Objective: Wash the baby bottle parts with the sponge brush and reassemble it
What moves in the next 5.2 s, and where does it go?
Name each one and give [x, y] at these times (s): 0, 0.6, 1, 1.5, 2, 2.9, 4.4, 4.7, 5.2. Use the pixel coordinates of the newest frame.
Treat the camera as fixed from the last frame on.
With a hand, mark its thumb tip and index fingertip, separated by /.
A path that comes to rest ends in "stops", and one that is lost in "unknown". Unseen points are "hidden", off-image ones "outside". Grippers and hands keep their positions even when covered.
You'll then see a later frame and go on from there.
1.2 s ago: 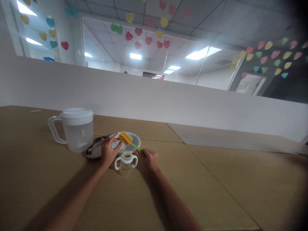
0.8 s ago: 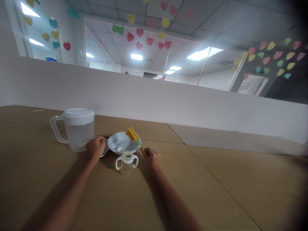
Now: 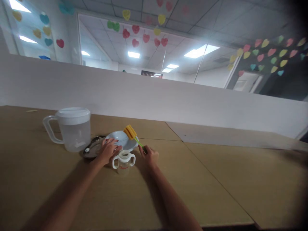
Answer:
yellow sponge brush with green handle: [136, 140] [136, 140] [130, 146] [131, 145] [139, 139] [136, 140] [135, 141] [138, 139] [128, 145]
clear baby bottle with white handles: [124, 162] [124, 162] [124, 162] [124, 162] [124, 162] [124, 162] [123, 163] [113, 151] [105, 140]
white screw collar ring: [117, 147] [113, 142] [117, 133] [124, 135] [97, 136] [97, 148] [97, 149] hidden hidden
left hand: [120, 146]/[119, 149] [118, 141]/[116, 142] [120, 135]/[116, 131] [125, 137]/[124, 130] [99, 136]/[97, 133] [99, 148]/[100, 145] [126, 168]/[124, 151] [119, 153]/[115, 141] [110, 141]/[106, 131]
right hand: [140, 146]/[143, 152] [140, 146]/[143, 152] [136, 150]/[141, 156] [137, 150]/[141, 154] [142, 145]/[144, 151] [140, 146]/[143, 152] [140, 147]/[142, 153] [142, 146]/[143, 152] [134, 151]/[134, 149]

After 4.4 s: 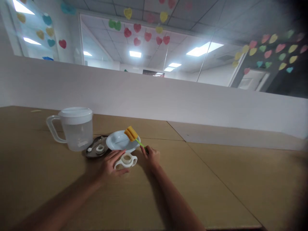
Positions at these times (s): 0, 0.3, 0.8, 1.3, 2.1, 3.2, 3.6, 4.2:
yellow sponge brush with green handle: [137, 141] [140, 139] [131, 144] [130, 146] [128, 148] [125, 147] stops
clear baby bottle with white handles: [125, 163] [116, 150] [107, 139] [104, 139] [105, 139] [114, 140] [115, 141] [112, 143]
left hand: [128, 168]/[126, 150] [121, 153]/[117, 140] [112, 141]/[108, 130] [110, 142]/[114, 134] [109, 145]/[116, 137] [119, 150]/[126, 143] [117, 145]/[123, 137] [118, 146]/[120, 136]
right hand: [142, 147]/[145, 153] [144, 146]/[145, 152] [136, 151]/[137, 149] [138, 151]/[138, 151] [134, 151]/[136, 152] [133, 151]/[135, 155] [135, 150]/[136, 150] [134, 149]/[135, 151]

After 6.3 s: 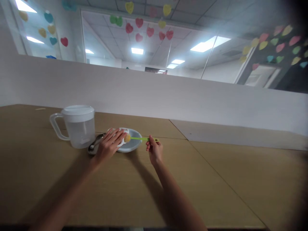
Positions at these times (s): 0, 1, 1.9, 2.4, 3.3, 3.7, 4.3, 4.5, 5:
yellow sponge brush with green handle: hidden [152, 140] [144, 143] [139, 147] stops
clear baby bottle with white handles: [117, 137] [119, 149] [123, 160] stops
silicone nipple with weighted straw: [94, 144] [94, 144] [101, 139] [103, 137] [101, 131] [108, 128] [115, 132] [116, 134] [117, 134]
thin wire straw brush: hidden hidden hidden hidden [135, 134] [125, 135] [128, 121] [120, 130] [122, 131]
left hand: [121, 141]/[127, 133] [123, 149]/[118, 137] [106, 140]/[107, 134] [107, 134]/[104, 144] [101, 134]/[101, 136] [107, 130]/[106, 128] [116, 135]/[116, 134] [118, 134]/[117, 137] [119, 135]/[119, 136]
right hand: [149, 135]/[150, 141] [153, 142]/[153, 142] [144, 151]/[142, 149] [145, 138]/[143, 136] [142, 133]/[141, 132] [131, 129]/[127, 126] [139, 114]/[134, 116] [130, 126]/[126, 128] [128, 127]/[124, 128]

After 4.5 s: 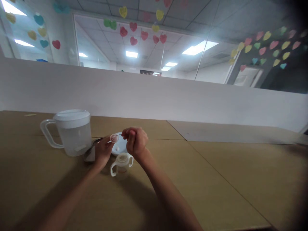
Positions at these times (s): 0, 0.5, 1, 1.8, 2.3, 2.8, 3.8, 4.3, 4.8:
silicone nipple with weighted straw: [114, 139] [115, 138] [115, 138] [114, 139] [114, 139] [118, 137] [124, 148] [127, 134] [130, 130]
thin wire straw brush: [119, 135] [120, 135] [119, 136] [115, 137] [117, 135] [119, 132] [135, 129] [136, 136] hidden
left hand: [115, 139]/[115, 142] [117, 139]/[117, 141] [117, 139]/[117, 142] [116, 141]/[118, 143] [116, 140]/[116, 143] [118, 139]/[119, 143] [123, 150]/[125, 153] [126, 135]/[128, 135] [129, 132]/[131, 131]
right hand: [130, 130]/[125, 132] [127, 131]/[123, 132] [125, 133]/[121, 135] [114, 135]/[113, 138] [113, 134]/[113, 138] [118, 125]/[115, 132] [137, 122]/[135, 125] [138, 135]/[139, 138] [136, 115]/[131, 118]

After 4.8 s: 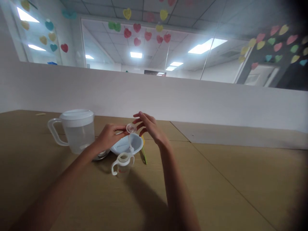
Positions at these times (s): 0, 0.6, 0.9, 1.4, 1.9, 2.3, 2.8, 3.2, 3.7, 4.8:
white screw collar ring: [102, 155] [102, 155] [102, 155] [102, 155] [101, 150] [100, 133] [110, 139] [112, 140] [116, 139] [121, 156]
silicone nipple with weighted straw: [131, 130] [127, 135] [127, 135] [121, 148] [123, 146] [122, 139] [118, 141] [116, 141] [118, 139] [123, 152]
left hand: [130, 132]/[132, 131] [126, 138]/[128, 137] [126, 139]/[128, 137] [105, 141]/[105, 140] [103, 148]/[102, 147] [100, 136]/[100, 133] [111, 143]/[112, 141] [105, 137]/[107, 139] [110, 142]/[111, 136] [126, 165]/[128, 144]
right hand: [137, 115]/[132, 118] [127, 136]/[121, 134] [127, 136]/[121, 135] [120, 151]/[120, 144] [120, 152]/[122, 142] [116, 145]/[118, 133] [116, 148]/[115, 142] [110, 148]/[113, 143] [117, 144]/[121, 141] [127, 154]/[121, 151]

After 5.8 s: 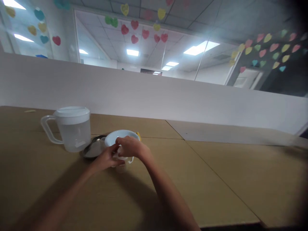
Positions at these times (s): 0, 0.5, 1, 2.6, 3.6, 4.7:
clear bottle cap: [101, 142] [101, 142] [101, 142] [122, 140] [122, 148] [123, 148]
left hand: [124, 160]/[125, 147] [126, 160]/[125, 147] [118, 151]/[118, 138] [120, 148]/[115, 133] [122, 154]/[120, 140] [121, 155]/[120, 140]
right hand: [119, 152]/[118, 145] [118, 150]/[121, 142] [117, 155]/[122, 145] [124, 149]/[116, 133] [123, 156]/[122, 146] [124, 156]/[120, 143]

